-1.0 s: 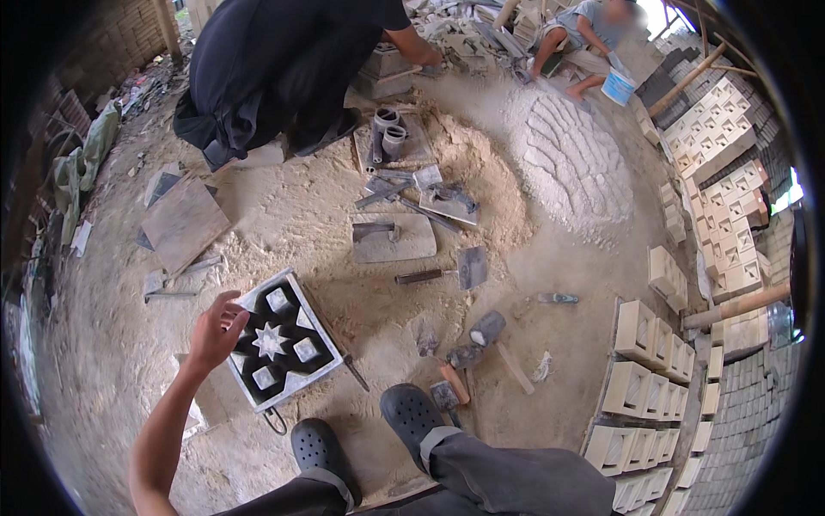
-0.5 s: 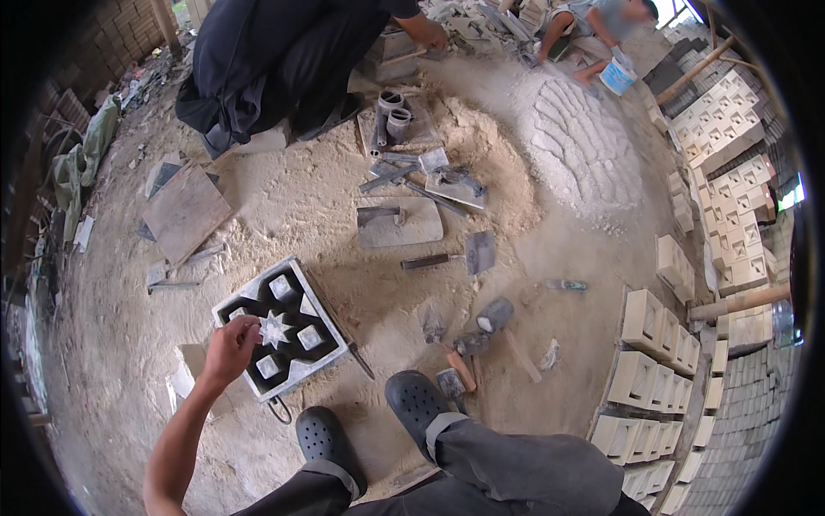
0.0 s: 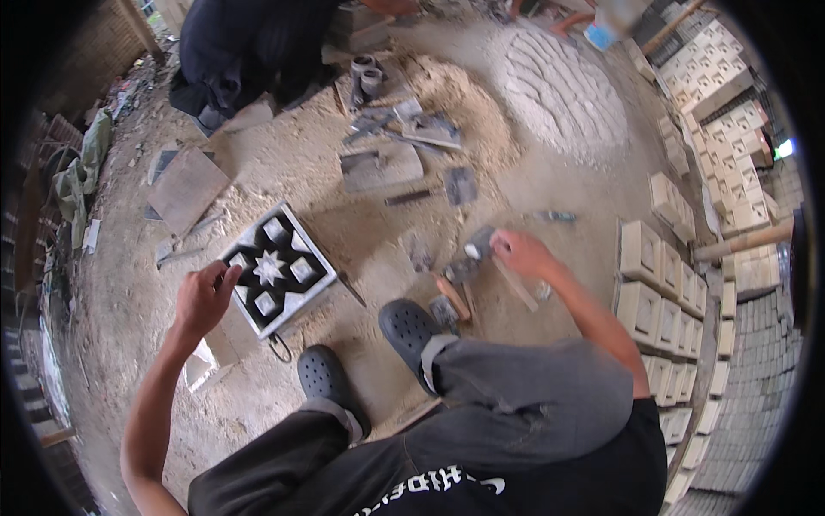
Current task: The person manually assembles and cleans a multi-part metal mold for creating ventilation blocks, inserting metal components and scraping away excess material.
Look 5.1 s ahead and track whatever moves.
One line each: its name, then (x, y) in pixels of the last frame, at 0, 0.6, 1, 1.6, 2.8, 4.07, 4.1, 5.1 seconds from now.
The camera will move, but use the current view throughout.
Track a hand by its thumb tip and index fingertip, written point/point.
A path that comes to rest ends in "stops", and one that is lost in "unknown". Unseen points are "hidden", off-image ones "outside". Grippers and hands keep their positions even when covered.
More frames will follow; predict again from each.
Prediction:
square-bladed trowel with dark handle: (443, 190) (443, 190) (443, 190) (464, 195) (519, 180) (508, 146) (509, 145) (517, 130)
left hand: (231, 272)/(219, 284) (232, 335)/(226, 328) (218, 343)/(212, 337) (233, 354)/(227, 350) (278, 329)/(241, 318) (273, 340)/(261, 341) (273, 339)/(261, 339) (277, 334)/(257, 332)
right hand: (493, 247)/(493, 247) (500, 269)/(507, 269) (412, 204)/(418, 193) (433, 218)/(433, 214) (520, 188)/(525, 188) (505, 173)/(510, 157) (505, 174)/(509, 158) (515, 144)/(522, 136)

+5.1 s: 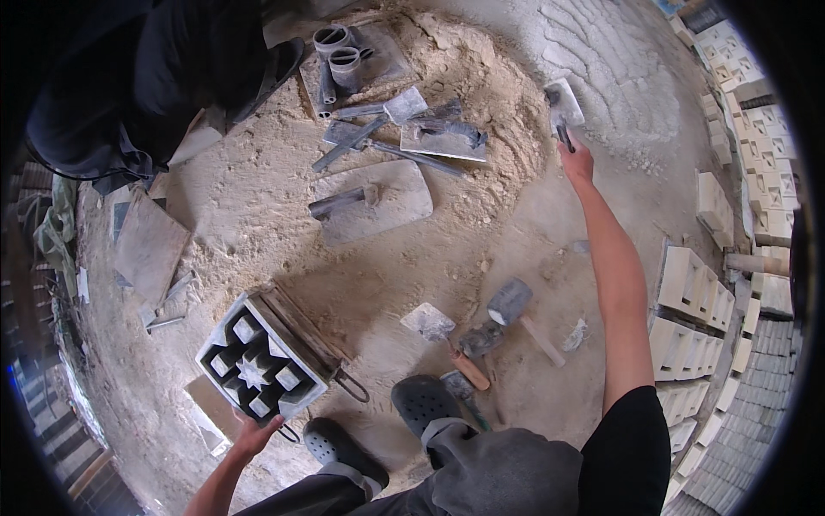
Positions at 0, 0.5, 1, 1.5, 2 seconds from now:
square-bladed trowel with dark handle: (562, 119) (557, 124) (529, 125) (536, 196) (507, 237)
right hand: (561, 143)/(570, 130) (552, 166)/(557, 145) (527, 170)/(533, 146) (546, 232)/(553, 213) (515, 258)/(518, 252)

